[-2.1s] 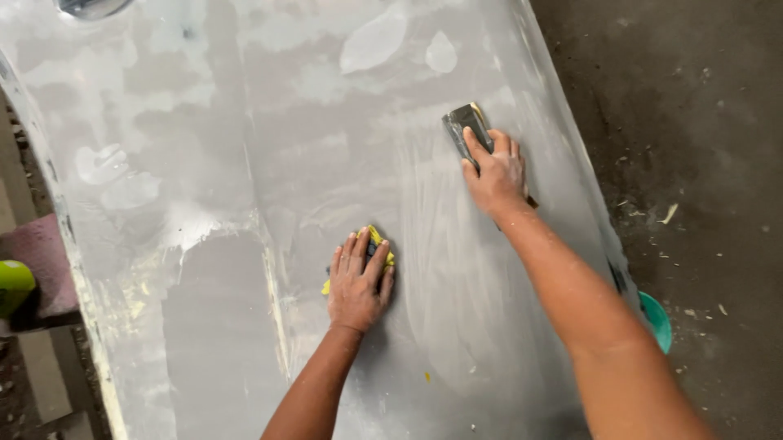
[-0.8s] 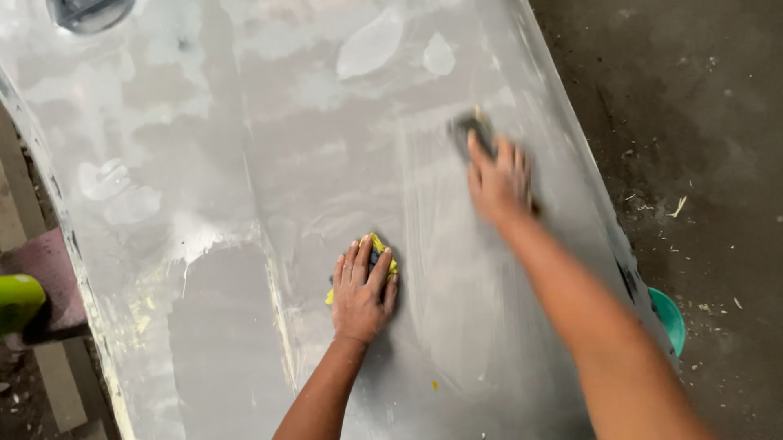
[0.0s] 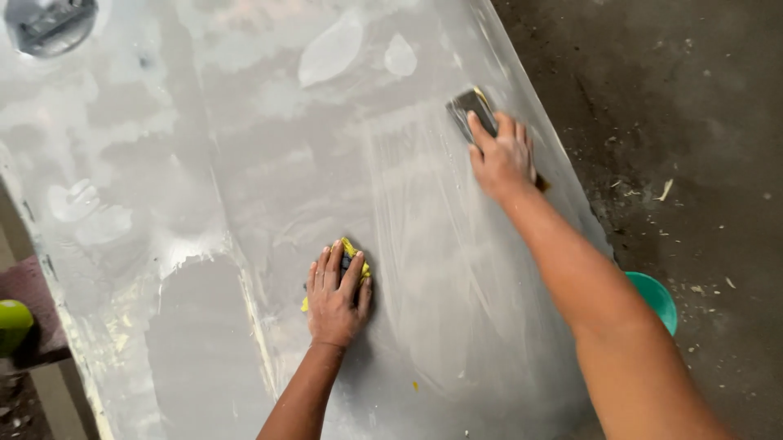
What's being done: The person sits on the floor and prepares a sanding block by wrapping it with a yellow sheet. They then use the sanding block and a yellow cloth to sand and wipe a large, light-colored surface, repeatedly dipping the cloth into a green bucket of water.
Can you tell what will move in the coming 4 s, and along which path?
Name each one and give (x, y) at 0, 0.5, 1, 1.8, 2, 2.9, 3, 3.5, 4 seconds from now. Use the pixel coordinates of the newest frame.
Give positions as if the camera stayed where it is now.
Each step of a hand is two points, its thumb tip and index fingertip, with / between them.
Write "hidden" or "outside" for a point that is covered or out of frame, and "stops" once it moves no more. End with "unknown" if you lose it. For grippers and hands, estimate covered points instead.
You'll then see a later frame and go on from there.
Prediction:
dark sanding block: (493, 144) (494, 305) (491, 301) (571, 352) (608, 377) (538, 308) (542, 300) (542, 293) (547, 300)
yellow and grey cloth: (338, 273) (334, 270) (366, 273) (666, 399) (653, 345) (550, 276) (532, 278) (534, 285) (536, 285)
left hand: (363, 276)/(357, 249) (360, 275)/(353, 249) (398, 278)/(390, 253) (660, 391)/(667, 377) (656, 328)/(643, 326) (553, 279)/(543, 271) (534, 282)/(528, 274) (540, 287)/(533, 291) (539, 293)/(535, 295)
right hand: (475, 160)/(470, 127) (477, 309)/(467, 277) (473, 305)/(471, 272) (596, 349)/(581, 341) (624, 349)/(607, 351) (554, 290)/(549, 290) (552, 290)/(548, 292) (550, 299)/(546, 300) (561, 289)/(550, 288)

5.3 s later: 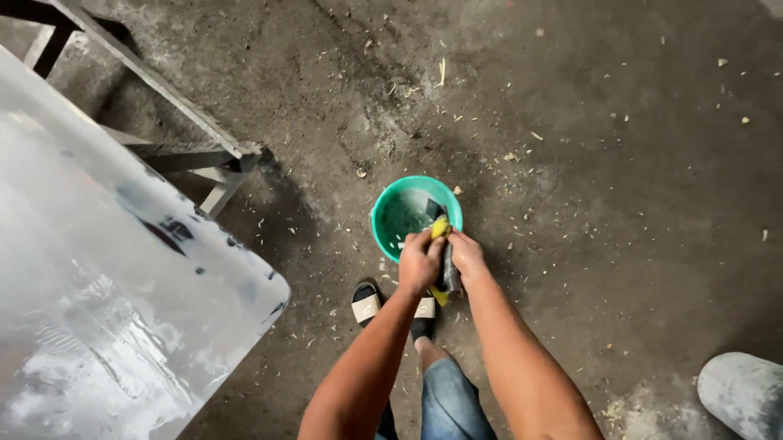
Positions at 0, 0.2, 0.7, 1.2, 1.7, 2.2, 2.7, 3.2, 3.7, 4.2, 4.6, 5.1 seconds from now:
dark sanding block: (444, 247) (449, 260) (462, 249) (391, 275) (185, 351) (159, 344) (138, 340) (115, 315) (205, 295) (210, 327) (232, 323) (232, 325)
yellow and grey cloth: (437, 248) (436, 247) (422, 266) (351, 307) (52, 414) (47, 392) outside outside (172, 385) outside (201, 310) outside
left hand: (436, 238)/(433, 227) (438, 229)/(433, 220) (416, 253)/(414, 249) (348, 312)/(342, 296) (58, 406)/(7, 414) (75, 396)/(30, 386) (21, 222)/outside outside (188, 415)/(158, 372) outside (229, 347)/(214, 309) outside/(108, 434)
right hand: (449, 232)/(445, 226) (450, 238)/(448, 232) (472, 229)/(457, 237) (395, 256)/(383, 261) (158, 344)/(163, 310) (151, 347)/(132, 319) (125, 331)/(127, 294) (100, 310)/(106, 272) (192, 289)/(198, 258) (196, 321)/(193, 291) (217, 313)/(218, 282) (217, 319)/(214, 287)

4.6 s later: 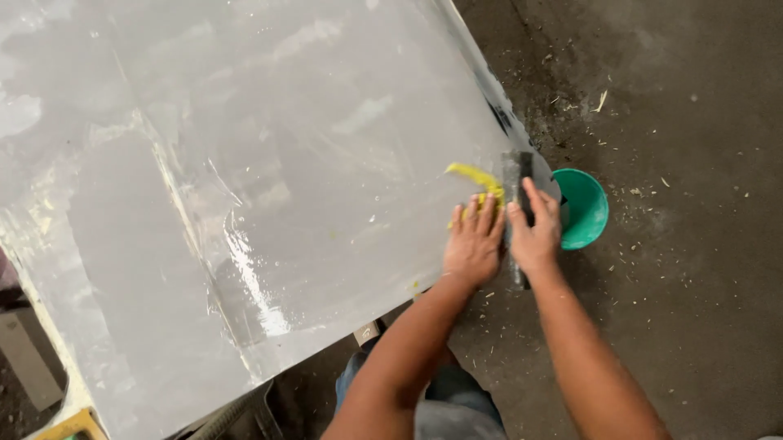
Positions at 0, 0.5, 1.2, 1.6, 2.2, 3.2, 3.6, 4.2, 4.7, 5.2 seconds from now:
dark sanding block: (519, 218) (517, 219) (501, 219) (491, 211) (446, 231) (472, 264) (482, 214) (463, 150) (467, 156) (462, 206)
yellow and grey cloth: (482, 202) (345, 289) (257, 252) (437, 218) (269, 243) (365, 193) (362, 193) (347, 182) (333, 185) (335, 182)
left hand: (492, 241)/(494, 204) (375, 311)/(351, 278) (293, 258)/(267, 241) (429, 249)/(432, 216) (285, 264)/(262, 240) (377, 211)/(364, 181) (376, 213)/(362, 183) (357, 206)/(342, 178) (342, 209)/(329, 177) (340, 207)/(327, 176)
right hand: (512, 205)/(529, 179) (507, 210)/(519, 183) (486, 216)/(496, 185) (473, 214)/(482, 183) (424, 231)/(439, 209) (460, 266)/(454, 239) (468, 220)/(462, 190) (446, 165)/(447, 135) (445, 170)/(443, 141) (445, 213)/(440, 185)

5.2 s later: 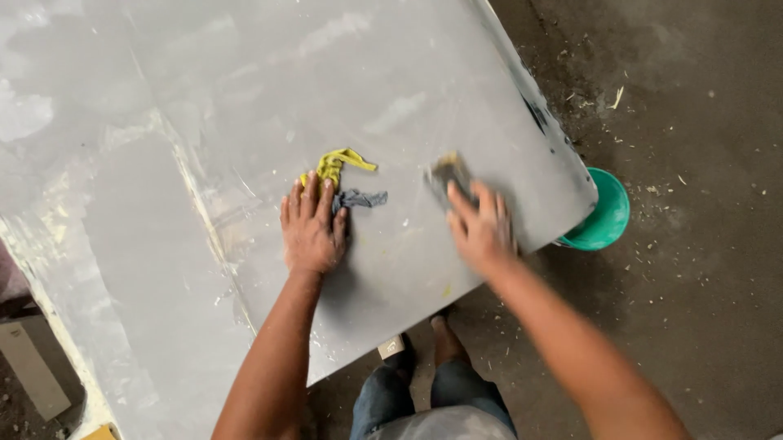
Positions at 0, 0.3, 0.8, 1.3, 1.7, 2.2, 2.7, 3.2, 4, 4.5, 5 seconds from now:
dark sanding block: (469, 208) (470, 219) (496, 151) (504, 150) (481, 282) (496, 298) (486, 239) (475, 148) (430, 260) (424, 156) (419, 140)
yellow and grey cloth: (334, 183) (330, 189) (343, 207) (342, 202) (341, 202) (341, 197) (342, 200) (345, 207) (343, 206) (343, 200) (342, 198)
left hand: (340, 210)/(326, 178) (337, 211)/(322, 180) (355, 239)/(339, 209) (357, 235)/(339, 204) (353, 233)/(336, 204) (353, 229)/(335, 199) (353, 233)/(336, 203) stops
right hand: (450, 215)/(445, 185) (451, 216)/(465, 196) (474, 166)/(475, 134) (484, 163)/(481, 131) (467, 287)/(459, 259) (482, 295)/(481, 265) (466, 249)/(463, 220) (452, 151)/(454, 118) (414, 268)/(404, 241) (407, 172)/(402, 138) (401, 154)/(397, 120)

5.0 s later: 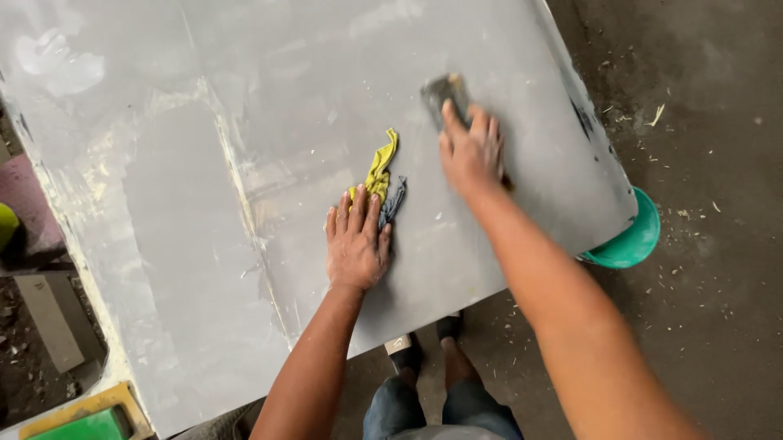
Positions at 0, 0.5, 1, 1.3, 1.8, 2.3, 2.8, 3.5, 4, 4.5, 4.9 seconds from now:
dark sanding block: (462, 134) (457, 235) (460, 300) (484, 126) (463, 238) (465, 303) (476, 191) (452, 211) (452, 123) (482, 164) (474, 313)
right hand: (442, 147)/(442, 112) (439, 236)/(431, 204) (446, 302)/(437, 272) (463, 142)/(459, 108) (444, 244)/(433, 215) (453, 303)/(442, 274) (457, 202)/(450, 170) (433, 221)/(425, 190) (432, 143)/(429, 108) (465, 177)/(459, 145) (461, 315)/(452, 287)

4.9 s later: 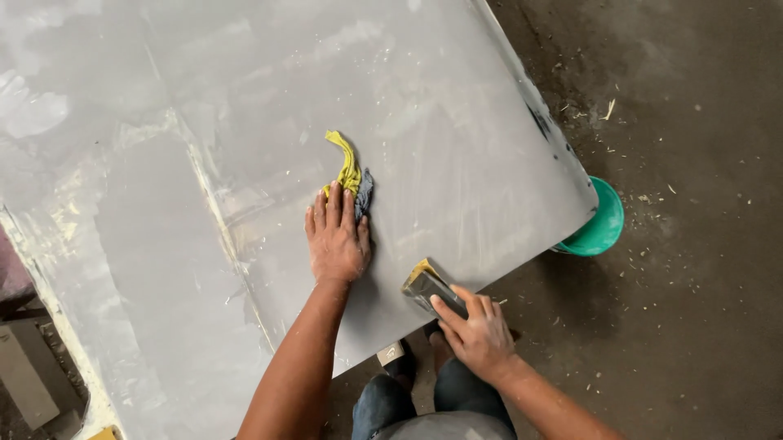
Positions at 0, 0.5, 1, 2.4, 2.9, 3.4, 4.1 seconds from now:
dark sanding block: (455, 310) (497, 176) (483, 99) (443, 94) (464, 231) (432, 193) (426, 180)
yellow and grey cloth: (351, 185) (357, 186) (357, 164) (358, 165) (358, 167) (350, 170) (354, 174)
left hand: (363, 219)/(346, 189) (366, 222)/(352, 191) (376, 199)/(367, 166) (369, 198)/(361, 168) stops
right hand: (443, 314)/(432, 287) (479, 186)/(474, 151) (465, 117)/(462, 84) (426, 104)/(418, 71) (451, 243)/(437, 213) (421, 203)/(404, 171) (418, 195)/(402, 164)

